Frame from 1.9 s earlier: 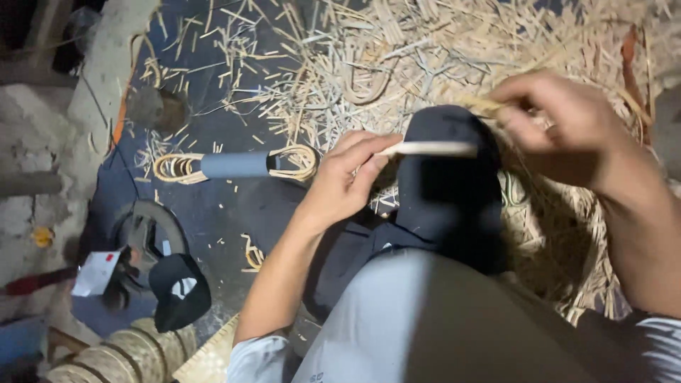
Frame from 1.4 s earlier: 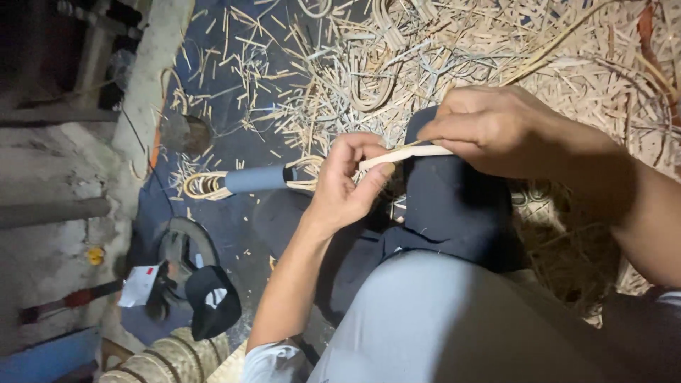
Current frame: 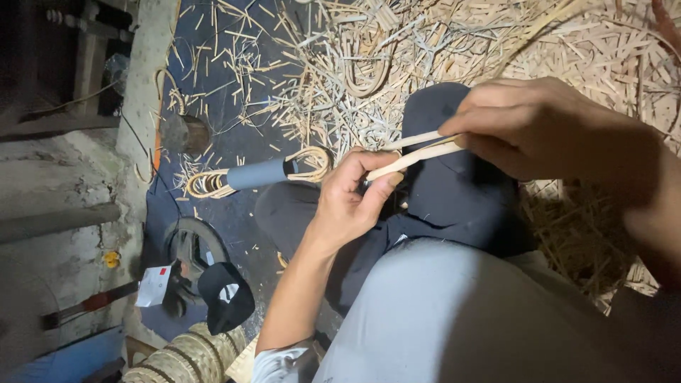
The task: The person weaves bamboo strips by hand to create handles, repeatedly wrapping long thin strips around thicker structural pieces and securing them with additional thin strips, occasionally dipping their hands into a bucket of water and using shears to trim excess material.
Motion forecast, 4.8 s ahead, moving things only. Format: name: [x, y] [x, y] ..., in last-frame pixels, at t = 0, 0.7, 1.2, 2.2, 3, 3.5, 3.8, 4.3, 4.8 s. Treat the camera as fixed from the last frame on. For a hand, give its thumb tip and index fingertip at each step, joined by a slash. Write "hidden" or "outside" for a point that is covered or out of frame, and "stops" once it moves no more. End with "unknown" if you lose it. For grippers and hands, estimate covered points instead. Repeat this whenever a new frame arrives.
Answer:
thick bent bamboo handle piece: [406, 161] [405, 134] [403, 131] [386, 128] [421, 162] [421, 163] [432, 161] [400, 133] [391, 127]
long thin yellow bamboo strip: [490, 85] [497, 87] [422, 143] [389, 157] [480, 116] [484, 137] [507, 131] [477, 165] [388, 155]
left hand: [393, 176]/[391, 159] [381, 152]/[375, 142] [380, 151]/[374, 143] [366, 145]/[364, 136] [403, 169]/[397, 168] [401, 172]/[400, 166] [409, 172]/[415, 160] [374, 150]/[374, 144] [369, 146]/[370, 139]
right hand: [465, 145]/[452, 131] [499, 109]/[495, 100] [431, 137]/[431, 129] [399, 175]/[384, 158] [405, 147]/[406, 149] [401, 148]/[403, 155] [404, 153]/[417, 165] [496, 77]/[510, 67] [394, 173]/[386, 163]

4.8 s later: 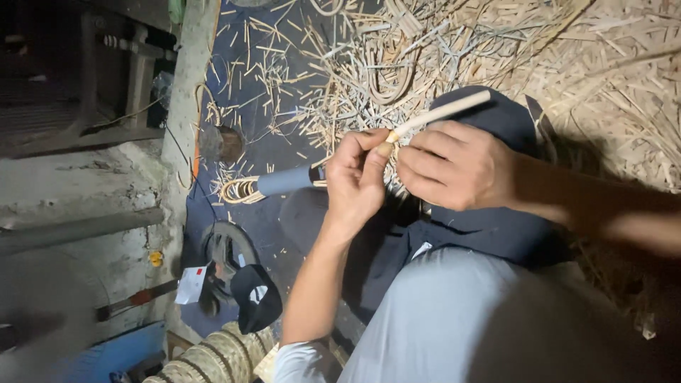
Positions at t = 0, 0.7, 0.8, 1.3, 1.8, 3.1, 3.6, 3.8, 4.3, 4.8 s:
thick bent bamboo handle piece: [408, 126] [426, 157] [429, 158] [420, 138] [405, 127] [419, 156] [426, 158] [423, 152] [406, 132] [425, 163]
long thin yellow bamboo strip: [404, 154] [488, 136] [491, 136] [522, 84] [403, 169] [466, 179] [497, 107] [504, 72] [462, 194] [471, 180]
left hand: [385, 145]/[387, 138] [404, 166]/[399, 154] [406, 165]/[405, 153] [394, 153]/[394, 140] [382, 150]/[385, 135] [403, 168]/[398, 158] [404, 167]/[407, 154] [400, 165]/[402, 151] [389, 155]/[392, 135] [405, 173]/[399, 160]
right hand: [410, 172]/[402, 162] [408, 140]/[410, 139] [408, 140]/[408, 141] [505, 68]/[507, 62] [406, 181]/[405, 161] [408, 139]/[407, 139] [403, 147]/[411, 152] [420, 132]/[418, 133] [443, 146]/[435, 131] [416, 136]/[410, 138]

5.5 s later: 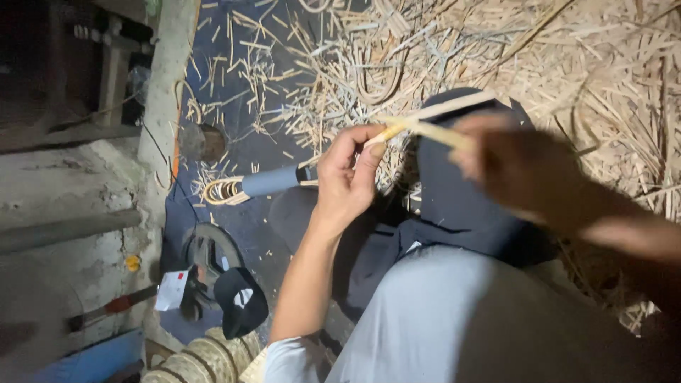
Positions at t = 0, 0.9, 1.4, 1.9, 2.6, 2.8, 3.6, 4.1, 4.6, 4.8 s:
thick bent bamboo handle piece: [402, 124] [402, 159] [427, 154] [413, 130] [401, 129] [404, 129] [415, 137] [445, 149] [459, 151] [456, 161]
long thin yellow bamboo strip: [447, 137] [433, 190] [439, 195] [450, 161] [414, 179] [409, 156] [416, 168] [481, 225] [486, 213] [475, 126]
left hand: [380, 143]/[379, 130] [400, 157]/[404, 143] [409, 164]/[405, 152] [394, 146]/[392, 135] [387, 147]/[384, 139] [392, 149]/[390, 141] [399, 159]/[399, 149] [428, 171]/[429, 150] [442, 163]/[443, 149] [444, 169]/[444, 159]
right hand: [463, 167]/[465, 143] [418, 154]/[409, 142] [404, 138]/[407, 145] [440, 190]/[446, 152] [434, 199]/[432, 164] [413, 163]/[413, 151] [416, 166]/[417, 177] [444, 170]/[455, 194] [476, 233]/[470, 201] [494, 157]/[493, 155]

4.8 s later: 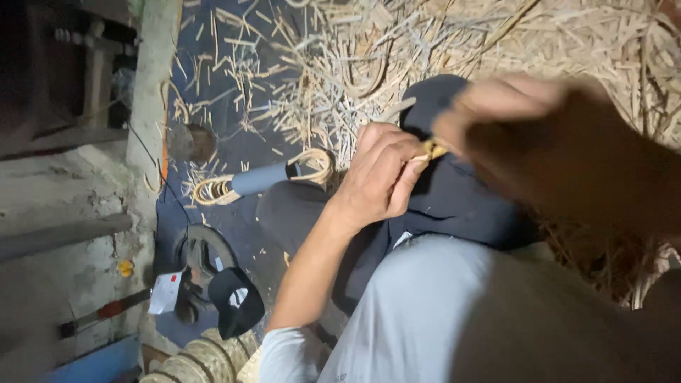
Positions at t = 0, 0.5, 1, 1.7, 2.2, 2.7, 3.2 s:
thick bent bamboo handle piece: [435, 151] [409, 132] [403, 150] [407, 158] [408, 164] [403, 162] [400, 175]
long thin yellow bamboo strip: [452, 115] [430, 174] [436, 91] [402, 145] [392, 141] [384, 146] [408, 73]
left hand: [423, 159]/[422, 150] [390, 144]/[387, 132] [400, 154]/[397, 141] [391, 164]/[374, 163] [392, 171]/[379, 160] [390, 170]/[372, 165] [398, 176]/[375, 176]
right hand: [472, 145]/[472, 143] [404, 222]/[405, 207] [401, 137]/[380, 124] [411, 150]/[403, 140] [398, 142]/[396, 137] [393, 141]/[383, 137] [404, 185]/[387, 174]

